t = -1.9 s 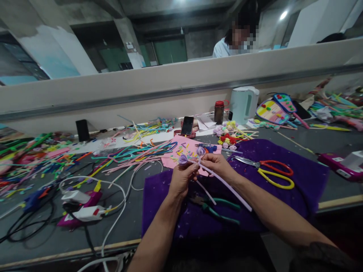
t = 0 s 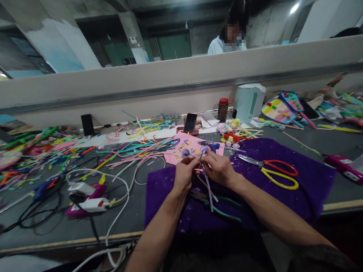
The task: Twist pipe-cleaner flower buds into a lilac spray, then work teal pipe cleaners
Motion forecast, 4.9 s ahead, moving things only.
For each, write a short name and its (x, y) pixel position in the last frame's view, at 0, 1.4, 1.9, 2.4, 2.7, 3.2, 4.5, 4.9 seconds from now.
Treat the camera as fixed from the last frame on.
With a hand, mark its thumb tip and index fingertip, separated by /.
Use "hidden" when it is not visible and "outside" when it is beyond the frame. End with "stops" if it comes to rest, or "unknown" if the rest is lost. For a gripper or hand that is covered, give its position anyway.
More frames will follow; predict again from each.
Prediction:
lilac pipe-cleaner flower spray: (199, 159) (207, 163) (207, 165) (203, 160) stops
left hand: (201, 159)/(199, 161) (209, 167)/(209, 165) (208, 169)/(207, 170) (204, 162)/(201, 165) (202, 160)/(200, 161) (202, 161)/(201, 164) stops
right hand: (205, 164)/(204, 164) (208, 164)/(210, 167) (210, 167)/(210, 169) (208, 161)/(206, 159) (205, 162)/(208, 165) (206, 161)/(206, 163) (206, 163)/(208, 165) (206, 161)/(209, 164)

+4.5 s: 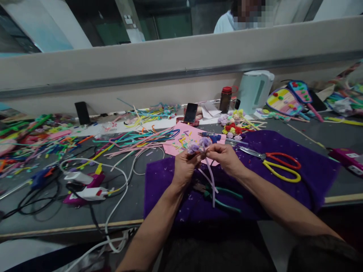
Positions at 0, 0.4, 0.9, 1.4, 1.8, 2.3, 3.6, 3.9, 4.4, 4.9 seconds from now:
lilac pipe-cleaner flower spray: (202, 152) (203, 151) (205, 152) (207, 164) (207, 167) (208, 167) (206, 162) stops
left hand: (206, 156)/(202, 156) (204, 155)/(201, 156) (205, 157)/(205, 150) (200, 150)/(211, 158) (208, 159)/(209, 159) (208, 158)/(211, 160) (208, 161)/(202, 161) (208, 161)/(203, 161) (191, 143)/(200, 148) (208, 159)/(206, 159)
right hand: (207, 155)/(208, 156) (207, 153)/(209, 155) (209, 153)/(211, 155) (216, 166)/(217, 167) (218, 165)/(217, 167) (221, 165)/(219, 167) (209, 161)/(208, 162) (207, 158)/(209, 161) (212, 154)/(216, 157) (209, 157)/(212, 159)

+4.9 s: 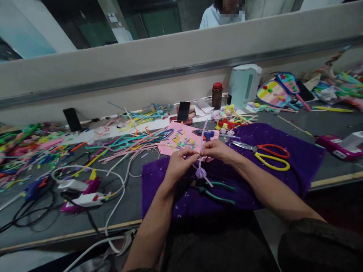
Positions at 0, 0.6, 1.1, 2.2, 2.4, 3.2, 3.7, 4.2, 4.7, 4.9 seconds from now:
lilac pipe-cleaner flower spray: (200, 159) (198, 159) (198, 163) (192, 161) (192, 163) (201, 163) (196, 151) (193, 149) stops
left hand: (199, 156)/(199, 156) (199, 159)/(196, 159) (201, 162)/(197, 158) (194, 158)/(194, 161) (196, 159)/(195, 162) (199, 160)/(201, 158) (178, 143)/(177, 139) (195, 152)/(194, 149) stops
right hand: (201, 155)/(204, 156) (199, 156)/(201, 158) (199, 157)/(203, 160) (199, 156)/(193, 155) (200, 158)/(196, 158) (205, 161)/(206, 163) (203, 151)/(204, 152) (198, 153)/(201, 156) (196, 153)/(199, 155) (196, 152)/(198, 155)

